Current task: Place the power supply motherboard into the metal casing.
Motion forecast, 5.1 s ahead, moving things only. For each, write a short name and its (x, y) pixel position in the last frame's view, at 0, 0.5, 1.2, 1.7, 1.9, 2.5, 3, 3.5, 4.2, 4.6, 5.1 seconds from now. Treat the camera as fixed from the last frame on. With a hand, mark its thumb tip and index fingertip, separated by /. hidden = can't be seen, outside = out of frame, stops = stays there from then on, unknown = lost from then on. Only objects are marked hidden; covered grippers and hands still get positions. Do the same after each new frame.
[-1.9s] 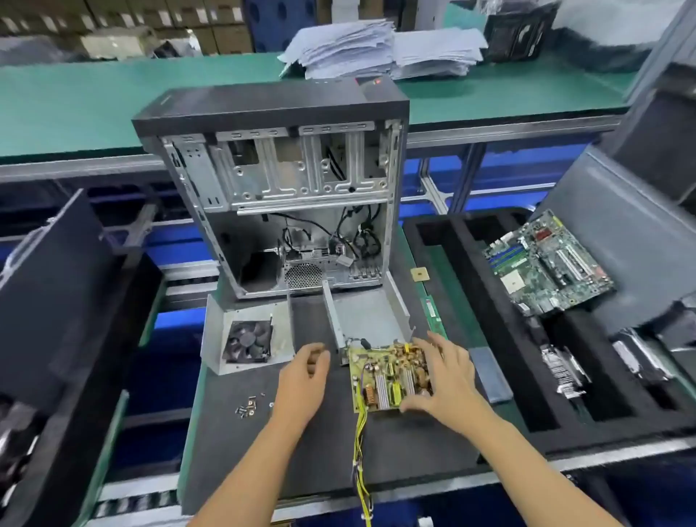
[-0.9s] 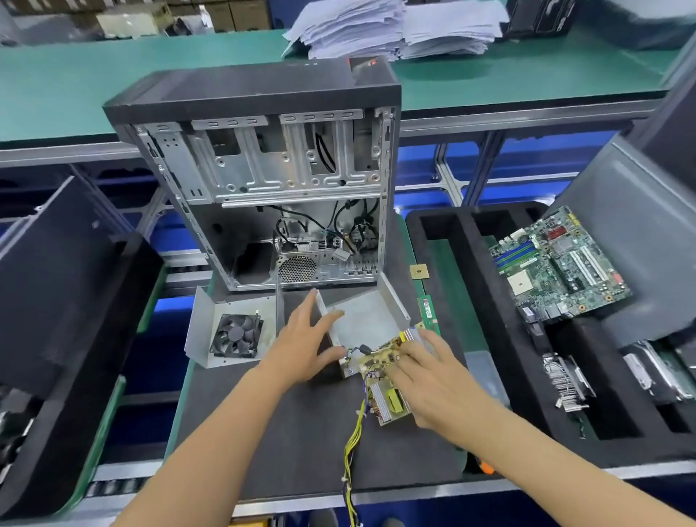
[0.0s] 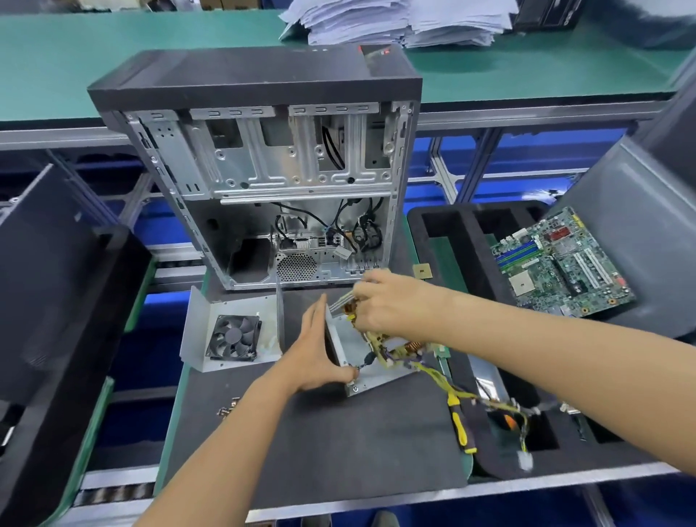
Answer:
power supply circuit board with yellow wires: (383, 331) (377, 337) (362, 350) (358, 359) stops
power supply metal casing tray: (368, 348) (374, 342) (363, 359) (360, 367) stops
left hand: (359, 375)/(327, 293) (361, 376)/(326, 296) (354, 378)/(311, 353) (321, 337)/(328, 341) (320, 336)/(332, 352) (317, 337)/(315, 367) (322, 336)/(326, 347) (327, 352)/(312, 374) (317, 351)/(302, 368) stops
right hand: (381, 315)/(373, 324) (385, 295)/(384, 276) (366, 384)/(366, 375) (437, 290)/(425, 304) (420, 295)/(420, 289) (390, 294)/(401, 299) (409, 277)/(411, 302) (382, 348)/(393, 343) (383, 345)/(405, 351) (382, 341)/(398, 347) (383, 338)/(394, 345)

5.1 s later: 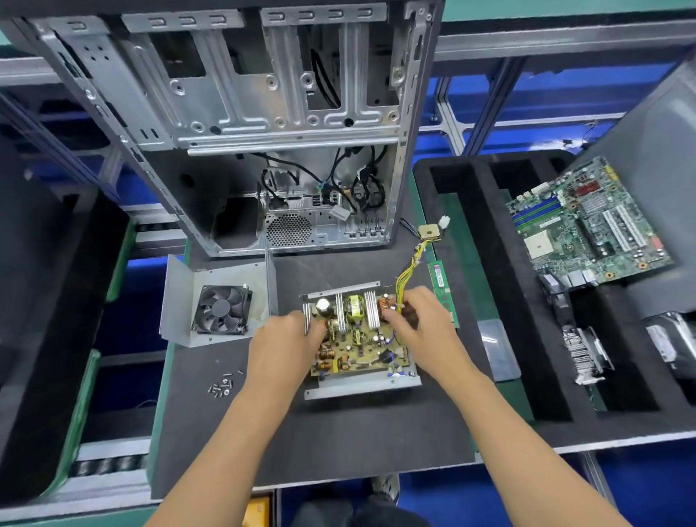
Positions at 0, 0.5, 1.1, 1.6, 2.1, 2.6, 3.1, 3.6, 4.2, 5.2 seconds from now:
power supply circuit board with yellow wires: (355, 334) (361, 350) (361, 349) (361, 348) (363, 348) (361, 347) (354, 345) stops
power supply metal casing tray: (358, 344) (365, 358) (367, 357) (366, 356) (368, 357) (367, 356) (363, 353) (364, 349) stops
left hand: (311, 329)/(293, 345) (321, 339)/(302, 360) (334, 357)/(323, 354) (345, 401)/(303, 299) (352, 396)/(299, 305) (360, 395)/(295, 309) (346, 387)/(293, 316) (352, 424)/(293, 313) (352, 405)/(292, 312) (354, 412)/(293, 310)
right hand: (386, 312)/(399, 320) (390, 316)/(395, 326) (393, 318)/(397, 318) (405, 370)/(402, 319) (411, 377)/(396, 317) (410, 376)/(396, 312) (351, 329)/(383, 338) (324, 352)/(329, 345) (339, 397)/(326, 379) (338, 332)/(366, 308)

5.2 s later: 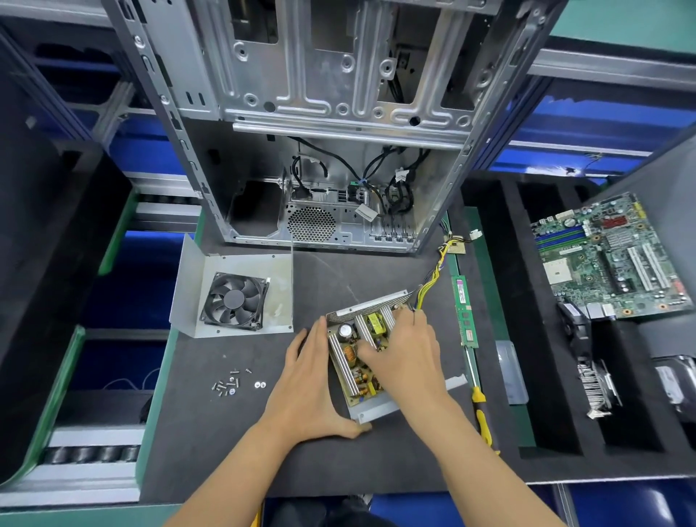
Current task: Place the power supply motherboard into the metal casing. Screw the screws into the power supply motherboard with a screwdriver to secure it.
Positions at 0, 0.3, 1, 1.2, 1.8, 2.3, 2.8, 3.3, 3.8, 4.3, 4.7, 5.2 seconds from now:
left hand: (372, 426)/(318, 310) (372, 424)/(324, 310) (371, 425)/(324, 311) (372, 424)/(324, 311) (372, 422)/(322, 308) (373, 420)/(324, 307) (375, 433)/(321, 311) (239, 393)/(238, 373) (215, 396)/(218, 385) (218, 390)/(219, 382) (197, 385)/(206, 377) (192, 381)/(203, 372)
right hand: (362, 339)/(392, 316) (366, 331)/(394, 318) (364, 332)/(391, 320) (365, 331)/(391, 319) (365, 333)/(393, 320) (363, 331)/(393, 319) (362, 328)/(398, 315) (294, 378)/(291, 375) (264, 380)/(267, 376) (255, 368)/(262, 357) (262, 351)/(265, 350) (242, 370)/(250, 362)

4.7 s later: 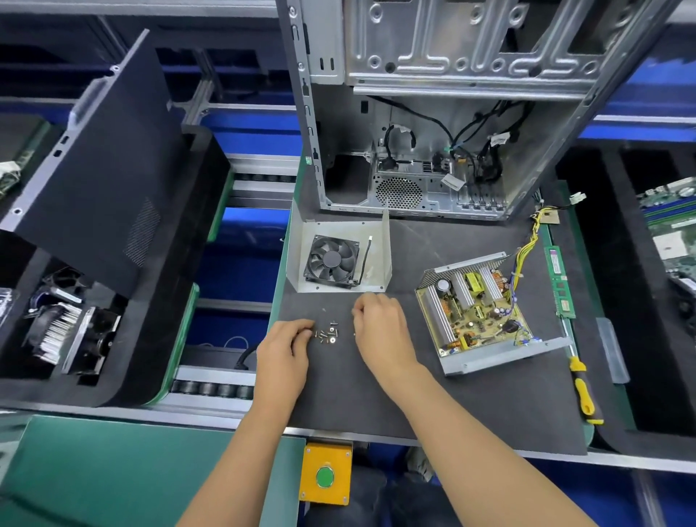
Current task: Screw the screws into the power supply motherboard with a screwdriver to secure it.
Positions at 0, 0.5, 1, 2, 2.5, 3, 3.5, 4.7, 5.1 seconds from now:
left hand: (303, 332)/(310, 326) (299, 328)/(307, 321) (305, 333)/(310, 326) (364, 362)/(362, 360) (375, 371)/(373, 359) (298, 340)/(299, 333) (303, 336)/(304, 330) (297, 308)/(306, 311) (304, 314)/(307, 303)
right hand: (359, 305)/(360, 306) (342, 322)/(346, 317) (342, 324)/(342, 321) (395, 310)/(394, 310) (397, 357)/(392, 344) (400, 356)/(395, 348) (395, 342)/(393, 341) (364, 322)/(361, 316) (363, 323)/(354, 317)

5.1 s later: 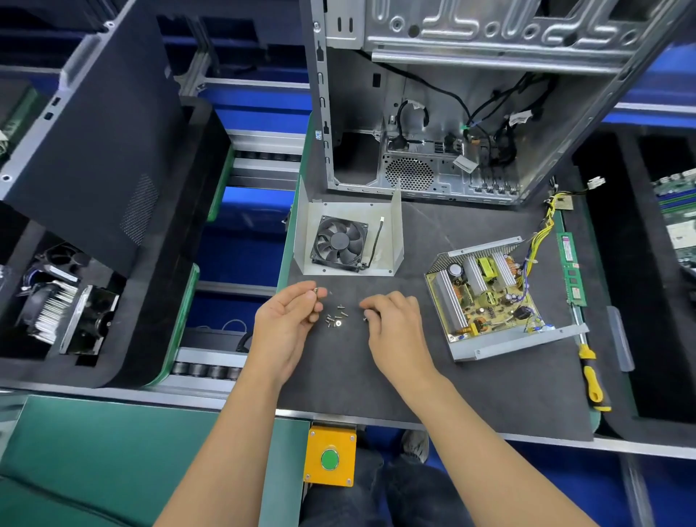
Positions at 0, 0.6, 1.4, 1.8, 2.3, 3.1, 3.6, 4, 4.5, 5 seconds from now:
left hand: (312, 297)/(315, 286) (352, 349)/(358, 338) (325, 322)/(327, 313) (323, 323)/(321, 321) (320, 318)/(325, 313) (317, 313)/(323, 309) (327, 325)/(327, 315) (328, 324)/(327, 314) (322, 317)/(325, 317) (336, 319)/(338, 317)
right hand: (372, 307)/(363, 301) (363, 354)/(365, 351) (363, 326)/(362, 312) (375, 325)/(365, 317) (401, 308)/(388, 295) (375, 312)/(372, 307) (371, 306)/(370, 305) (371, 298)/(370, 289) (393, 318)/(386, 309) (405, 333)/(398, 323)

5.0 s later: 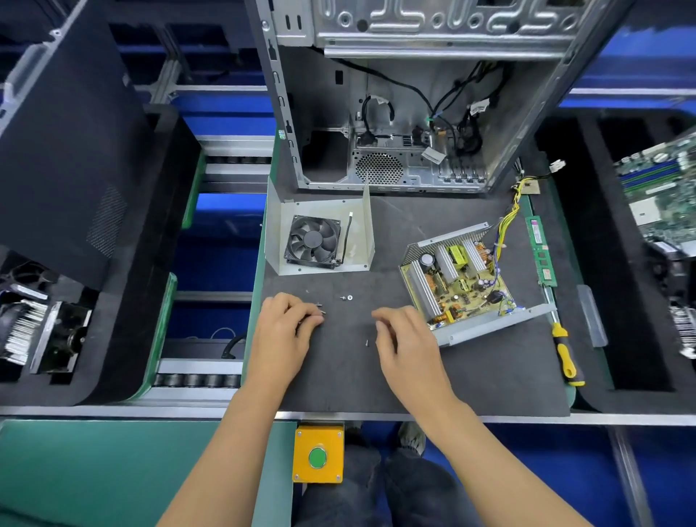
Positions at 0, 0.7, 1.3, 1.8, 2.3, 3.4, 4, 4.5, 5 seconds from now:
yellow and black screwdriver: (563, 347) (563, 347) (563, 347) (563, 347) hidden (549, 294) (543, 297) (561, 307) (540, 328)
small silver screw: hidden hidden (384, 320) (393, 316) (443, 275) (470, 258) (457, 266) (453, 265) (462, 269)
left hand: (313, 317)/(316, 315) (369, 323)/(371, 312) (361, 319)/(367, 311) (382, 314)/(393, 301) (430, 271)/(443, 267) (463, 261)/(469, 248) (450, 269)/(458, 257) (447, 268)/(447, 259) (455, 270)/(458, 264)
right hand: (381, 325)/(374, 316) (391, 324)/(384, 318) (388, 336)/(379, 329) (399, 302)/(391, 305) (542, 260)/(530, 280) (531, 282)/(507, 280) (510, 288)/(499, 295) (532, 289)/(519, 289) (583, 311)/(566, 320)

